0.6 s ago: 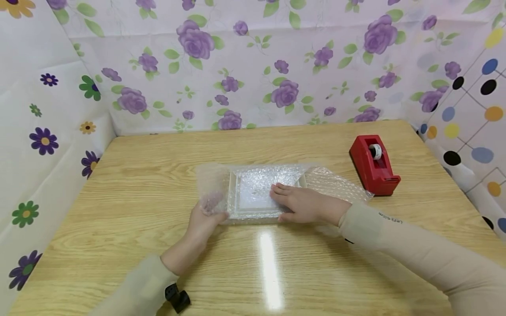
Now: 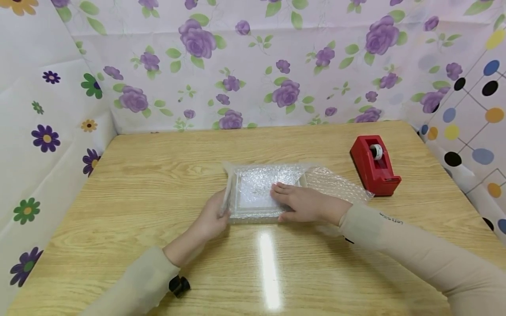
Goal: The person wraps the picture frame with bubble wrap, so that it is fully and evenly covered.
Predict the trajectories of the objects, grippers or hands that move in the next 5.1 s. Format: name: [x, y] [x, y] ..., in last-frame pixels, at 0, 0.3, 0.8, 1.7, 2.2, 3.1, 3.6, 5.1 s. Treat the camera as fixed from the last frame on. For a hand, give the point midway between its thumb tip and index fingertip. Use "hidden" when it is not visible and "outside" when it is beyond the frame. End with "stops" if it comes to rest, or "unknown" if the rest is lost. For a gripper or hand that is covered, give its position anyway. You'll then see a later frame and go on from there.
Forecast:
left hand: [230, 200] [227, 201] [234, 198] [242, 201] unknown

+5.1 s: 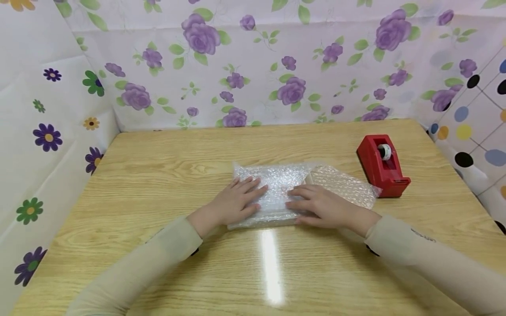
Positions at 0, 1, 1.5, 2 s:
clear bubble wrap sheet: [281, 193] [289, 194] stops
right hand: [287, 211] [343, 219] [336, 208] [324, 203]

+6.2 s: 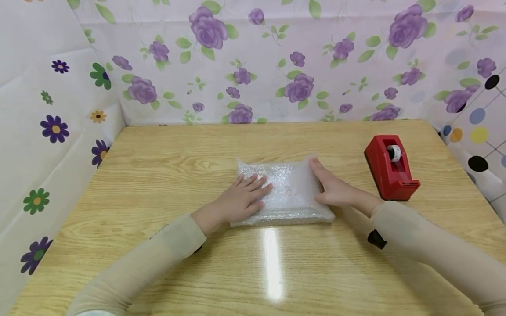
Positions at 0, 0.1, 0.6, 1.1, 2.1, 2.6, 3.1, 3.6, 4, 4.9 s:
right hand: [309, 176] [309, 176] [305, 177] [303, 178] [295, 206] [295, 201] [288, 200] stops

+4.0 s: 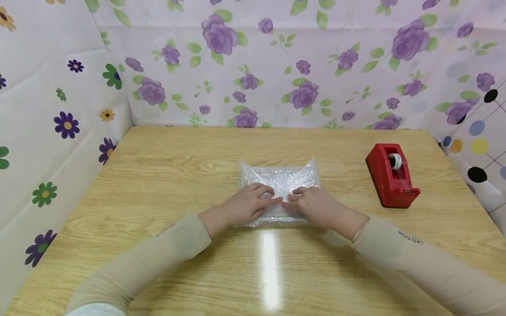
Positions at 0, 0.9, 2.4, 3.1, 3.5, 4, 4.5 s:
left hand: [272, 203] [281, 216] [284, 224] [284, 223] unknown
right hand: [291, 205] [290, 203] [372, 178] [400, 178] stops

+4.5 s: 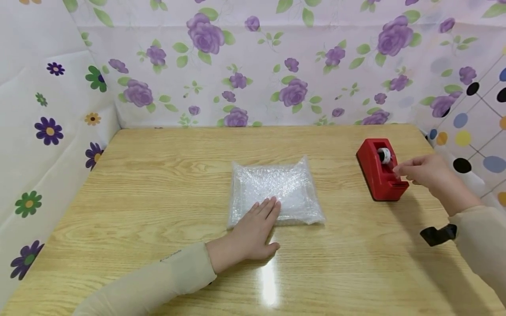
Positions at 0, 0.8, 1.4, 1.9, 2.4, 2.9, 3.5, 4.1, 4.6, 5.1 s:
strip of clear tape: [392, 165] [402, 178] [405, 185] [403, 191] [401, 192] [400, 195] [401, 197] [400, 197] [395, 204] [383, 208]
right hand: [387, 171] [395, 192] [404, 198] [395, 191] [390, 187] [390, 186] [390, 186] [390, 186] [389, 193] [376, 195]

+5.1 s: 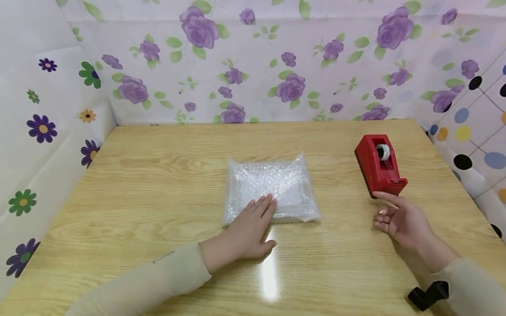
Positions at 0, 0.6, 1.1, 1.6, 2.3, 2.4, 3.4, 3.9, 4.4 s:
strip of clear tape: [380, 205] [369, 203] [351, 198] [326, 185] [283, 172] [281, 172] [274, 176] [271, 183] [269, 186]
right hand: [373, 193] [361, 199] [346, 196] [319, 183] [280, 171] [278, 171] [269, 172] [268, 185] [265, 188]

